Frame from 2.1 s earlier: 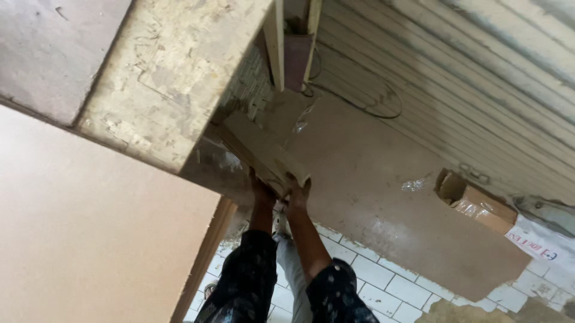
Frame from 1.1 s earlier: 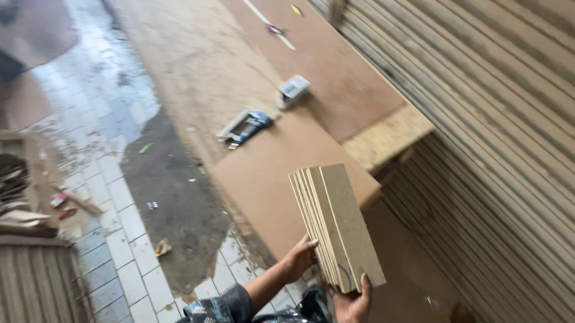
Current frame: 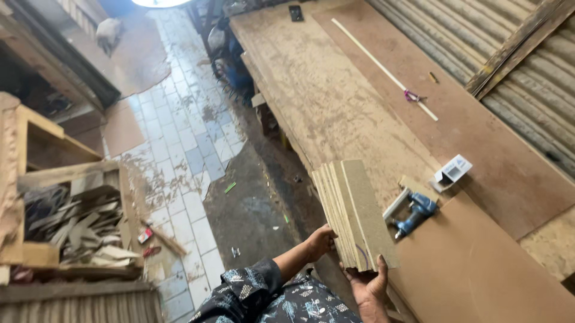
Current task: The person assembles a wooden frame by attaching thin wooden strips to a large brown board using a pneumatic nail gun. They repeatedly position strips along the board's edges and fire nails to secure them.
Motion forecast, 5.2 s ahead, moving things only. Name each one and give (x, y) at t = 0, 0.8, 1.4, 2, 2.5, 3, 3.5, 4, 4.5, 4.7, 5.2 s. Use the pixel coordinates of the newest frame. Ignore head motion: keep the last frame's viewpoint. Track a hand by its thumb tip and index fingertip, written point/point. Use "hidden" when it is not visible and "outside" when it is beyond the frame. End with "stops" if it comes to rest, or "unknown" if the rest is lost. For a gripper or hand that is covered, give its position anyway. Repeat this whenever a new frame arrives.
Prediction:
stack of wooden strips: (352, 215) (322, 148) (325, 116) (354, 135) (359, 146) (365, 151) (362, 143) stops
square brown board: (476, 269) (476, 269) (476, 269) (476, 269) (476, 269) (476, 269) (476, 269) (447, 256) (456, 244) (471, 245) (454, 99)
left hand: (336, 232)/(344, 222) (317, 167)/(319, 171) (315, 112)/(314, 124) (364, 149)/(366, 138) (369, 157)/(373, 173) (376, 169)/(383, 169) (353, 151)/(358, 156) (326, 139)/(330, 139) (322, 140)/(325, 139) (320, 139)/(323, 137) (300, 139)/(299, 137)
right hand: (382, 255)/(369, 247) (334, 189)/(333, 194) (342, 160)/(342, 165) (352, 184)/(350, 185) (342, 197)/(344, 199) (345, 194)/(343, 197) (357, 211)/(357, 220) (372, 213)/(386, 248) (381, 228)/(380, 232) (415, 246)/(411, 243) (409, 136)/(412, 139)

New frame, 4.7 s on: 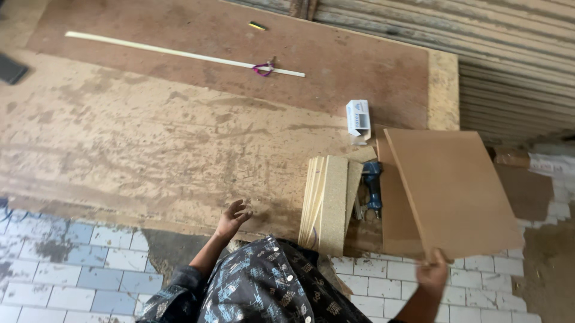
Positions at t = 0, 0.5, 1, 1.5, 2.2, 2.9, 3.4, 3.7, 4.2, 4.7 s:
square brown board: (453, 192) (367, 80) (222, 123) (211, 151) stops
blue coiled air hose: (22, 207) (22, 207) (22, 207) (22, 207) (22, 207) (22, 207) (6, 253) (22, 224) (54, 241) (69, 262)
left hand: (251, 212)/(243, 200) (231, 235)/(220, 225) (178, 281)/(168, 283) (106, 321)/outside outside (120, 231)/(120, 230) (94, 233)/(93, 227) (17, 263)/(14, 252) (58, 276)/(60, 251) (128, 250)/(131, 251)
right hand: (440, 245)/(435, 244) (386, 179)/(386, 176) (261, 159)/(269, 164) (162, 196)/(160, 179) (55, 195)/(51, 179) unknown

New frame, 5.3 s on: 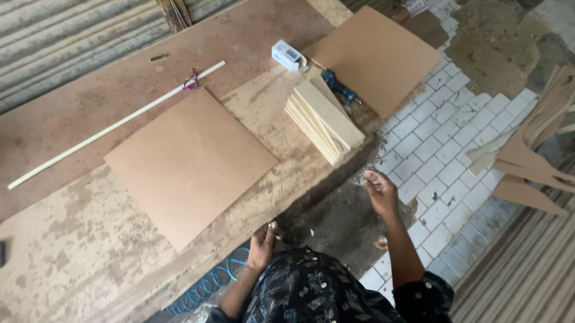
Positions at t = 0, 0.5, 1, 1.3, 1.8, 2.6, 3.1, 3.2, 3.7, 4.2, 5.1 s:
stack of wooden strips: (324, 120) (324, 120) (324, 120) (324, 120) (324, 120) (324, 120) (324, 120) (324, 120) (324, 120) (324, 120) (330, 100)
blue pneumatic nail gun: (339, 86) (339, 86) (334, 97) (346, 75) (462, 56) (478, 113) (456, 148) (447, 139) (413, 107) (372, 106) (348, 82)
blue coiled air hose: (205, 287) (246, 238) (272, 216) (288, 204) (287, 205) (392, 274) (407, 277) (388, 269) (312, 225) (328, 167) (297, 146)
flat wooden strip: hidden hidden hidden hidden hidden hidden hidden hidden hidden (333, 92) (252, 182)
left hand: (274, 226)/(278, 238) (272, 188)/(279, 197) (300, 187)/(302, 192) (318, 181)/(318, 190) (332, 189)/(330, 192) (412, 189)/(400, 190) (424, 205)/(409, 210) (416, 202)/(398, 204) (361, 156)/(338, 148) (352, 129)/(318, 115) (257, 206)/(241, 191)
right hand: (365, 181)/(367, 172) (355, 90)/(359, 79) (335, 99)/(338, 91) (350, 82)/(352, 70) (456, 75)/(437, 58) (488, 127)/(453, 109) (449, 164)/(424, 159) (436, 165)/(420, 163) (414, 103)/(405, 103) (366, 105)/(365, 109) (325, 134)/(325, 122)

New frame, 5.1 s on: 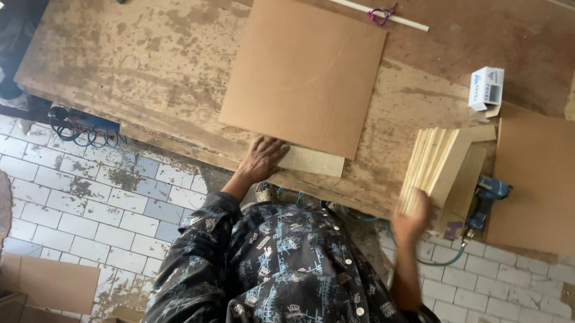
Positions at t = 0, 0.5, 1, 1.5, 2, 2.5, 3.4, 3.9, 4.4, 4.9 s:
stack of wooden strips: (442, 178) (456, 177) stops
square brown board: (304, 76) (300, 69) (304, 78) (305, 88) (285, 46) stops
long thin cream trim strip: (359, 7) (359, 7) (359, 7) (359, 7) (359, 7) outside outside outside outside outside
keys on purple loop: (382, 15) (382, 15) (382, 15) (382, 15) (378, 24) (361, 21) outside hidden hidden hidden
flat wooden strip: (301, 160) (286, 147) stops
left hand: (282, 170)/(287, 146) (242, 121)/(220, 99) (239, 134)/(231, 114) (240, 151)/(231, 128) (226, 171)/(205, 154) (249, 115)/(233, 102) outside outside outside outside
right hand: (399, 198)/(414, 192) (337, 160)/(356, 151) (355, 163)/(371, 154) (355, 173)/(363, 172) (382, 41)/(382, 22) (365, 37)/(367, 32) (229, 34)/(234, 21) (248, 76)/(255, 69) (257, 71)/(263, 70) (217, 76)/(224, 73)

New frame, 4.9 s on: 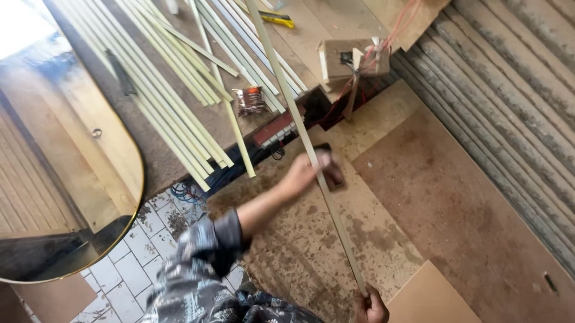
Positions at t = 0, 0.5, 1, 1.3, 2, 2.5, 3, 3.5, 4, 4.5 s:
square brown board: (429, 301) (429, 301) (429, 301) (429, 301) outside outside outside stops
blue coiled air hose: (187, 191) (187, 191) (187, 191) (187, 191) (187, 191) (187, 191) (187, 191) outside outside outside
long thin cream trim strip: (303, 135) (305, 122) (319, 134) hidden hidden hidden hidden hidden hidden hidden
left hand: (325, 158)/(333, 165) (290, 200)/(297, 196) outside outside outside outside outside outside outside outside
right hand: (358, 284)/(363, 280) (302, 273)/(304, 264) outside outside outside outside outside outside outside outside

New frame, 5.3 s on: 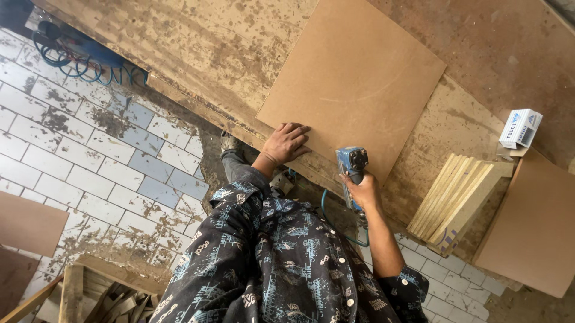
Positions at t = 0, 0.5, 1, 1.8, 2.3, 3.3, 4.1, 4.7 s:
square brown board: (352, 90) (340, 93) (306, 61) (330, 72) (326, 77) (329, 83) (337, 80) (338, 83)
blue pneumatic nail gun: (352, 172) (404, 185) (401, 191) stops
blue coiled air hose: (331, 223) (354, 224) (385, 250) (121, 90) stops
flat wooden strip with purple print: hidden hidden hidden (291, 163) (294, 158) (297, 148) hidden hidden
left hand: (309, 151)/(306, 139) (286, 93)/(270, 93) (300, 138)/(299, 145) (241, 113)/(230, 102) (245, 108)/(236, 92) (255, 134)/(252, 114) stops
right hand: (342, 175)/(348, 178) (391, 184)/(402, 189) (406, 196)/(422, 199) (325, 184)/(334, 165) (354, 162)/(374, 151) (341, 170)/(363, 158) (345, 167)/(363, 162) (377, 197)/(408, 190)

